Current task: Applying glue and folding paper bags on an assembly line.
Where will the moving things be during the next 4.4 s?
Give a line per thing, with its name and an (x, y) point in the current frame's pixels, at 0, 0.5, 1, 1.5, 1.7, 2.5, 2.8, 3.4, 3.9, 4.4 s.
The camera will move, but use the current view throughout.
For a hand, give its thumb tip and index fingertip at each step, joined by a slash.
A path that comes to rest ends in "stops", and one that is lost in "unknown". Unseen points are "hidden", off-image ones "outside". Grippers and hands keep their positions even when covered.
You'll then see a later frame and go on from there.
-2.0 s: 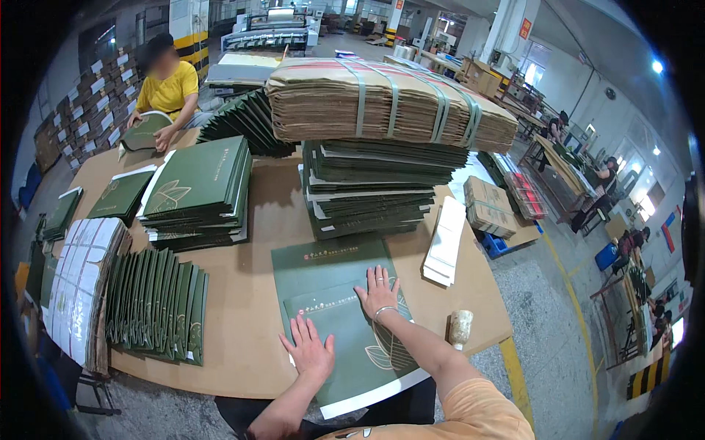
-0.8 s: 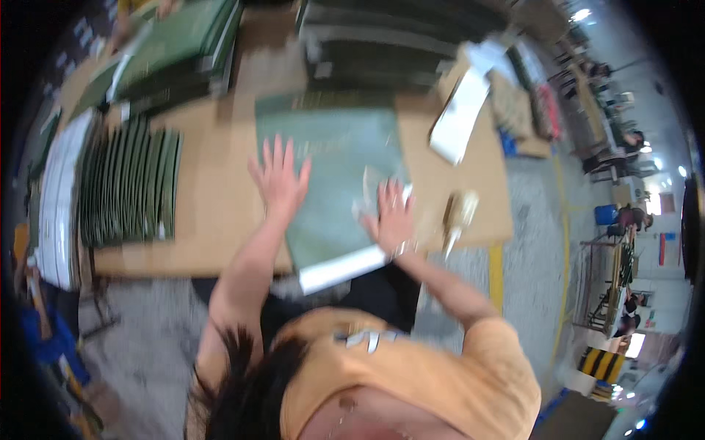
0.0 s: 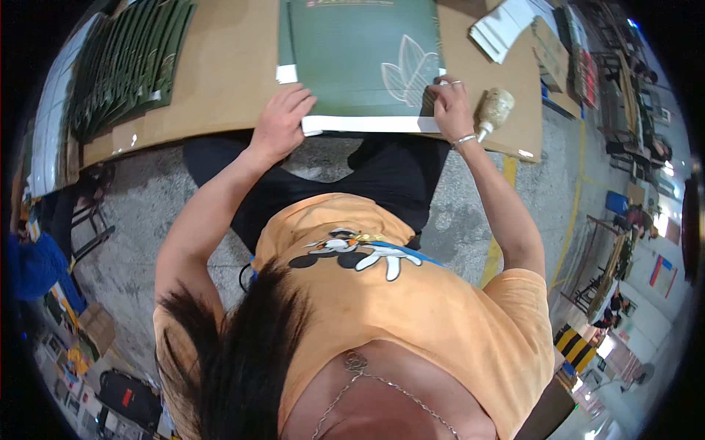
green paper bag with leaf print: (366, 60) (353, 70) (357, 74) (349, 76) (357, 75) (348, 43) (348, 46) (336, 41) (345, 46) (346, 51)
left hand: (309, 116)/(315, 98) (288, 127)/(291, 105) (289, 127)/(291, 93) (281, 126)/(284, 93) (286, 123)/(289, 91) (303, 87)/(293, 57) (332, 88)/(314, 59) (397, 85)/(379, 51) (334, 80)/(312, 45) (335, 89)/(315, 48)
right hand: (438, 94)/(436, 84) (435, 127)/(422, 108) (436, 132)/(428, 109) (432, 126)/(423, 109) (437, 126)/(428, 109) (408, 76)/(425, 42) (380, 69)/(388, 46) (378, 72)/(381, 45) (374, 69)/(381, 43) (376, 75)/(383, 47)

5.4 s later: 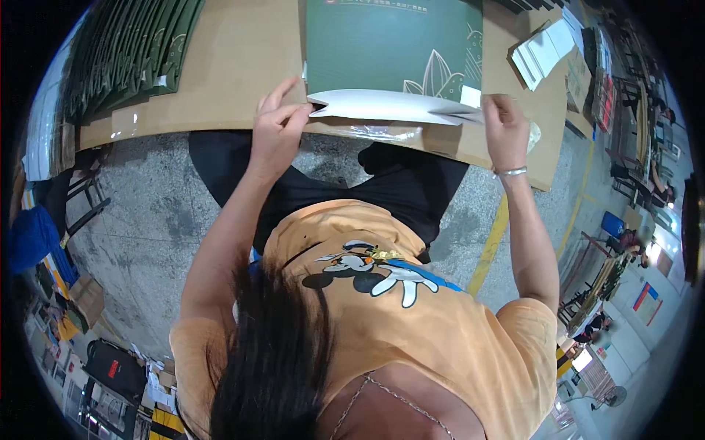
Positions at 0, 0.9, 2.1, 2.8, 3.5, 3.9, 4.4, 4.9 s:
green paper bag with leaf print: (388, 53) (385, 61) (387, 67) (390, 65) (389, 59) (387, 66) (390, 67) (392, 69)
left hand: (306, 108)/(308, 109) (320, 107)/(303, 116) (314, 105)/(305, 108) (313, 91)/(302, 89) (302, 87)/(296, 89) (302, 92)/(293, 93) (305, 92)/(298, 90) (309, 94)/(302, 94)
right hand: (485, 98)/(485, 101) (451, 113)/(460, 112) (445, 116)/(461, 122) (445, 112)/(459, 117) (446, 104)/(457, 114) (440, 103)/(451, 116) (445, 113)/(462, 114) (454, 117)/(453, 121)

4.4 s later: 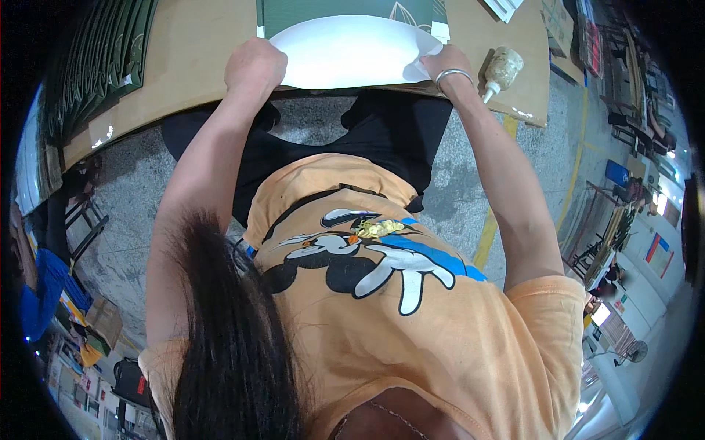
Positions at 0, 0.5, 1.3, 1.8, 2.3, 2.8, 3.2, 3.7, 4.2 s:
left hand: (267, 58)/(262, 59) (271, 59)/(266, 62) (260, 67)/(267, 70) (278, 55)/(250, 32) (329, 47)/(286, 17) (341, 64)/(311, 23) (336, 62)/(305, 26) (311, 55)/(304, 23) (274, 47)/(278, 39)
right hand: (418, 56)/(437, 57) (428, 59)/(429, 65) (416, 65)/(425, 76) (415, 67)/(424, 68) (368, 44)/(404, 19) (367, 59)/(393, 27) (351, 48)/(377, 19) (385, 44)/(386, 18) (412, 51)/(416, 39)

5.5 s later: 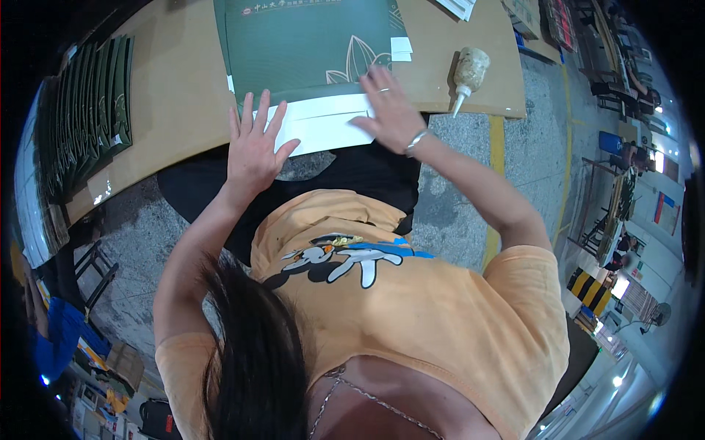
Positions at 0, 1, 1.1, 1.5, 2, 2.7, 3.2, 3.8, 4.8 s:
green paper bag with leaf print: (311, 64) (319, 63) (318, 61) (314, 49) (313, 34) (319, 33) (317, 42) (311, 45) (314, 39)
plastic glue squeeze bottle: (470, 70) (470, 70) (470, 70) (470, 70) (470, 70) (480, 76) (367, 8) (302, 23) (290, 60)
left hand: (294, 144)/(285, 107) (270, 149)/(273, 122) (269, 150)/(272, 128) (266, 124)/(269, 107) (262, 103)/(256, 78) (259, 103)/(256, 70) (271, 107)/(265, 77) (273, 104)/(268, 77) (265, 109)/(269, 77)
right hand: (353, 119)/(366, 76) (396, 127)/(398, 97) (394, 137)/(389, 113) (385, 110)/(388, 102) (371, 92)/(423, 66) (472, 64)/(494, 78) (368, 15)/(375, 5) (290, 46)/(315, 16) (288, 70)/(305, 58)

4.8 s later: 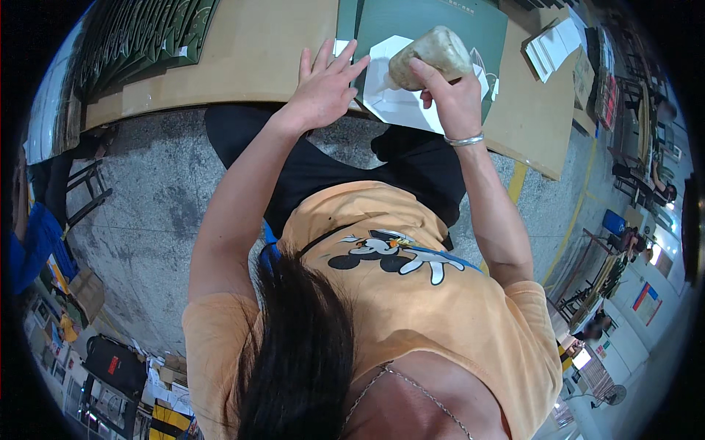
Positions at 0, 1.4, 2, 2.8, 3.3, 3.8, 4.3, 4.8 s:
green paper bag with leaf print: (424, 44) (427, 44) (430, 52) (430, 60) (430, 60) (430, 59) (434, 46) (434, 47)
plastic glue squeeze bottle: (431, 59) (440, 81) (467, 97) (509, 124) (525, 126) (520, 127) (549, 97) (538, 90)
right hand: (413, 64)/(422, 60) (421, 89)/(434, 75) (451, 100)/(459, 92) (499, 120)/(502, 122) (522, 119)/(520, 125) (515, 122)/(515, 126) (549, 89)/(544, 91) (534, 82)/(531, 88)

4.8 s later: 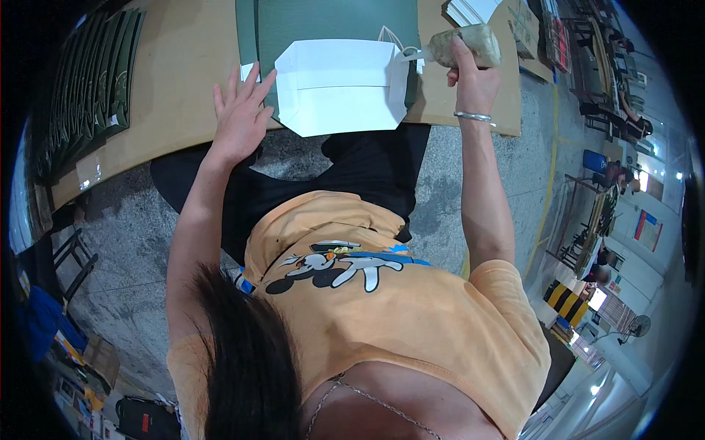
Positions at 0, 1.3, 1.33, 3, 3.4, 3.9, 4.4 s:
green paper bag with leaf print: (338, 38) (324, 33) (315, 34) (333, 4) (186, 20) (145, 47) (145, 47)
plastic glue squeeze bottle: (464, 47) (476, 87) stops
green paper bag with leaf print: (247, 32) (247, 32) (247, 32) (247, 32) (247, 32) (247, 32) (312, 24)
left hand: (266, 106)/(273, 72) (250, 101)/(260, 87) (249, 104)/(261, 89) (173, 64)/(165, 36) (114, 78)/(117, 61) (162, 79)/(156, 60) (281, 79)/(254, 54)
right hand: (455, 40)/(456, 47) (382, 92)/(381, 81) (383, 98)/(381, 86) (402, 36)/outside (233, 22)/outside (202, 18)/(211, 19) outside

